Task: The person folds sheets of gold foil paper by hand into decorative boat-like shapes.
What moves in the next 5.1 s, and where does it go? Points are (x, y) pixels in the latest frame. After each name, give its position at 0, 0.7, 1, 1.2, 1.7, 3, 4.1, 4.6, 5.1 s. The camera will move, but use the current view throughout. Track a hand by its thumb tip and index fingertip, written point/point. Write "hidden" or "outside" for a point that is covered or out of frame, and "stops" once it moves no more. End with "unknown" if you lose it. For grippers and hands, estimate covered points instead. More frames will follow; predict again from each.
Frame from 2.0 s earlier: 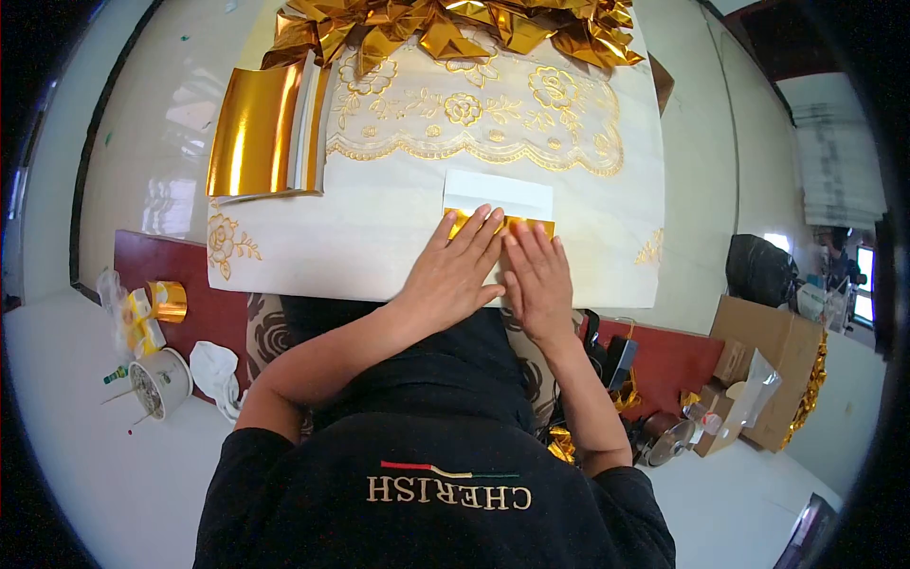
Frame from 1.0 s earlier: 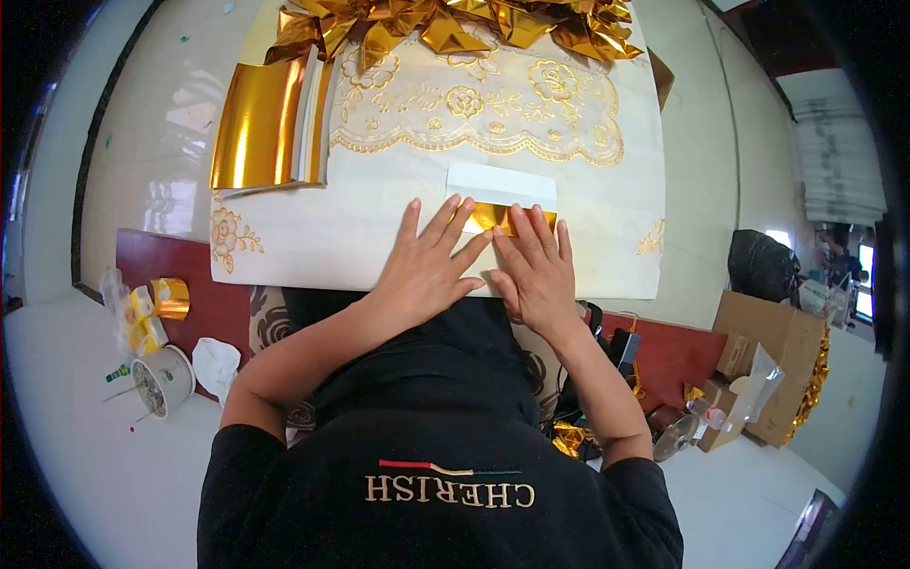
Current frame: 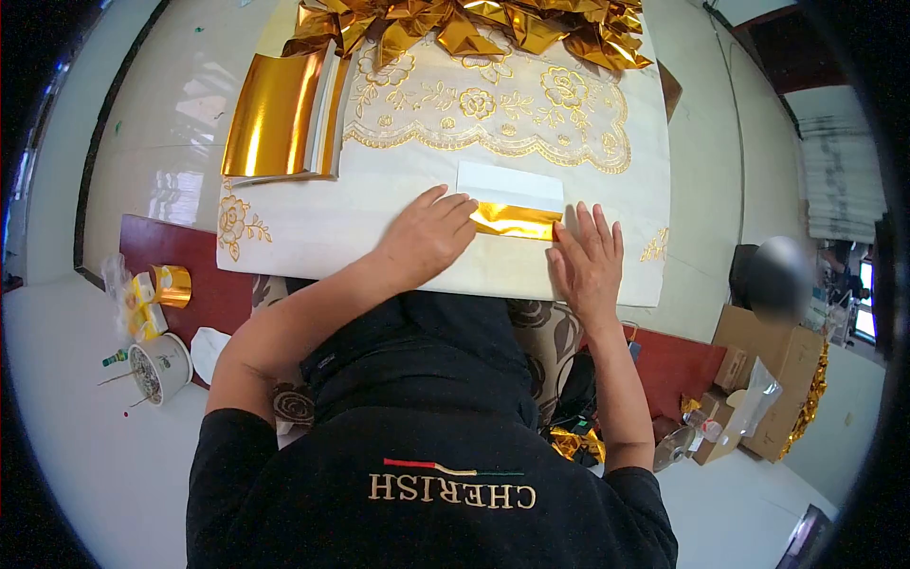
gold foil paper sheet with white backing: (509, 202) (534, 216) (532, 216) (534, 215) (534, 213) (540, 213) stops
left hand: (461, 236)/(464, 225) (483, 249)/(488, 234) (487, 242)/(489, 232) (492, 238)/(489, 230) (496, 231)/(487, 230) (504, 265)/(520, 230) (513, 295)/(523, 238) (492, 283)/(502, 233) (520, 297)/(535, 252)
right hand: (555, 252)/(558, 226) (522, 260)/(529, 246) (529, 248)/(536, 242) (530, 240)/(539, 238) (529, 234)/(538, 234) (535, 231)/(543, 225) (540, 274)/(544, 249) (546, 276)/(550, 253) (571, 251)/(576, 234)

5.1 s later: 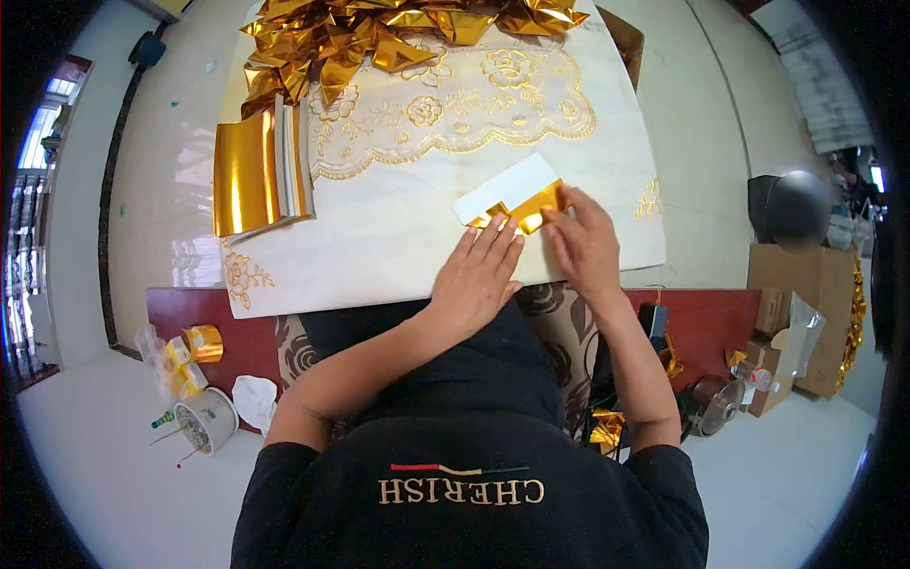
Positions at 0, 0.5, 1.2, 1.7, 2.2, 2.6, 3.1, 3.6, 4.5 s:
gold foil paper sheet with white backing: (513, 198) (491, 206) stops
left hand: (515, 285)/(518, 238) (482, 258)/(486, 227) (478, 247)/(487, 233) (484, 249)/(484, 240) (486, 242)/(481, 237) (488, 241)/(482, 235) (487, 242)/(490, 222) (485, 247)/(505, 220) (484, 248)/(505, 219)
right hand: (553, 228)/(552, 209) (518, 262)/(517, 245) (525, 262)/(524, 239) (527, 250)/(526, 237) (526, 236)/(536, 233) (525, 233)/(536, 232) (524, 231)/(536, 229) (528, 229)/(537, 226) (552, 258)/(534, 235)

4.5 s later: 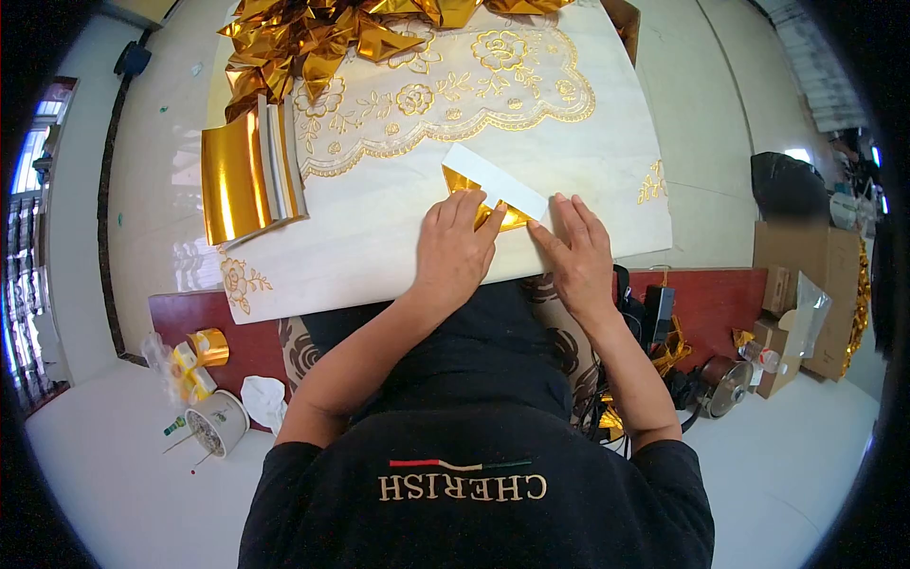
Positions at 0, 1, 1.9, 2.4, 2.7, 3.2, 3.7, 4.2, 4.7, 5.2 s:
gold foil paper sheet with white backing: (492, 192) (492, 193) (498, 202) (505, 210) (506, 210) (517, 227) stops
left hand: (484, 239)/(504, 208) (481, 236)/(495, 213) (482, 236)/(491, 212) (477, 234)/(499, 197) (486, 239)/(502, 210) (497, 253)/(517, 231) (497, 260)/(521, 230) stops
right hand: (555, 247)/(535, 223) (510, 260)/(489, 240) (507, 280)/(497, 259) (509, 288)/(509, 266) (520, 278)/(524, 256) (524, 285)/(524, 268) (517, 271)/(523, 263) (514, 269)/(523, 262) (512, 269)/(523, 262) (517, 276)/(522, 267)

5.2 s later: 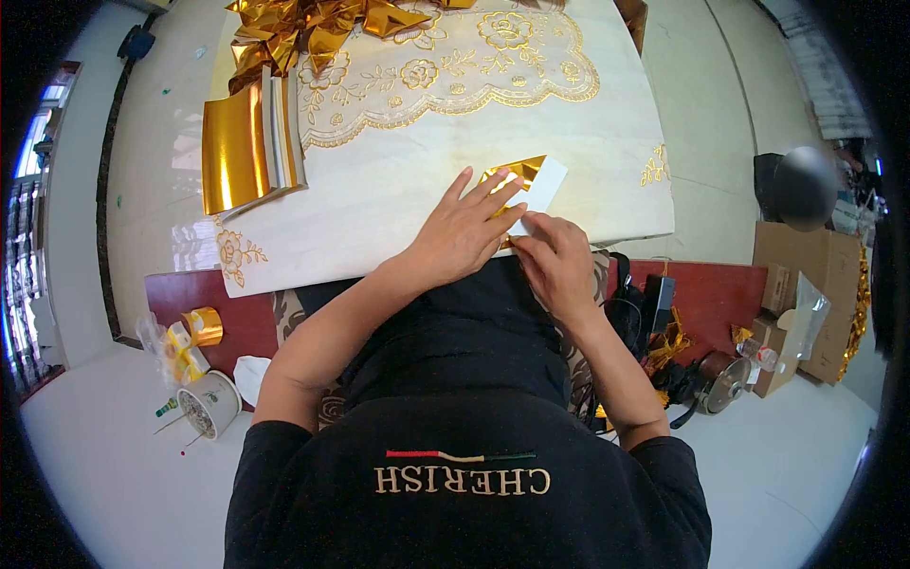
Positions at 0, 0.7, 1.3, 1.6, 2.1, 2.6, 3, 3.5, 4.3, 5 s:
right hand: (517, 252)/(523, 241) (551, 259)/(530, 235) (557, 175)/(563, 155) (551, 170)/(560, 167) (554, 219)/(558, 213) (560, 237)/(551, 223) (550, 224)/(550, 214) (545, 223)/(554, 216) (558, 246)/(544, 224) (560, 252)/(543, 226)

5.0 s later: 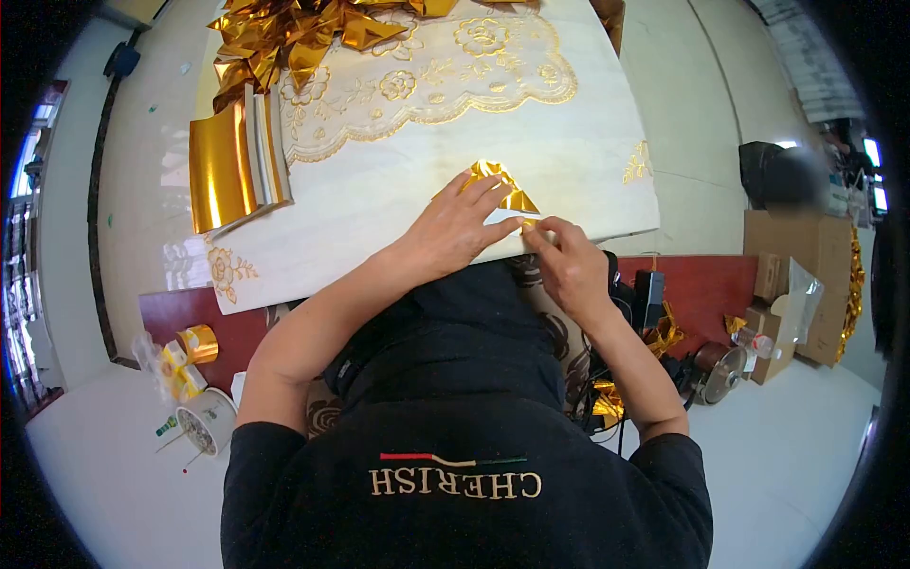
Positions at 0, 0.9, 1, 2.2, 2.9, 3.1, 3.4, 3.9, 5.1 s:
gold foil paper sheet with white backing: (498, 202) (495, 199) (495, 199) (491, 209) (496, 210) (485, 208) (472, 210) stops
left hand: (493, 230)/(516, 219) (499, 230)/(510, 215) (500, 228)/(508, 213) (493, 240)/(490, 227) (490, 221)/(489, 208) (475, 216)/(478, 194) (415, 232)/(415, 210) (435, 226)/(430, 218) (439, 227)/(429, 220)
right hand: (545, 254)/(527, 230) (529, 235)/(529, 221) (528, 236)/(529, 221) (520, 236)/(522, 218) (515, 228)/(518, 217) (510, 227)/(514, 218) stops

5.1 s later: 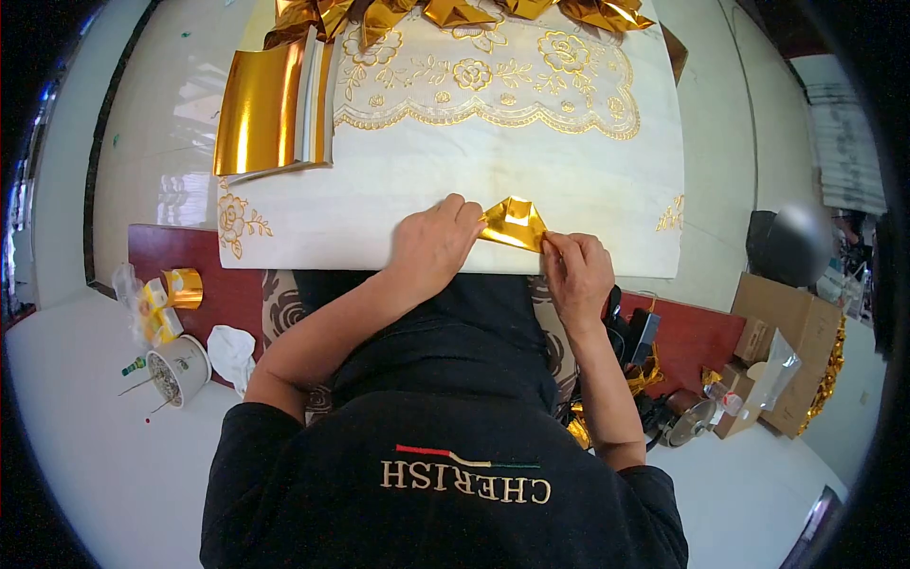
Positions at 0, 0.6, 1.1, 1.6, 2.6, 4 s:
gold foil paper sheet with white backing: (512, 225) (501, 217) (506, 214) (507, 217) (500, 212) (494, 207)
left hand: (481, 229)/(472, 220) (462, 212)/(456, 205) (503, 282)/(511, 232) (481, 289)/(485, 224) (500, 295)/(515, 239) (507, 298)/(514, 241)
right hand: (547, 244)/(554, 237) (535, 237)/(544, 232) (522, 233)/(541, 227) (523, 232)/(541, 228) (551, 241)/(557, 239) (526, 232)/(532, 226)

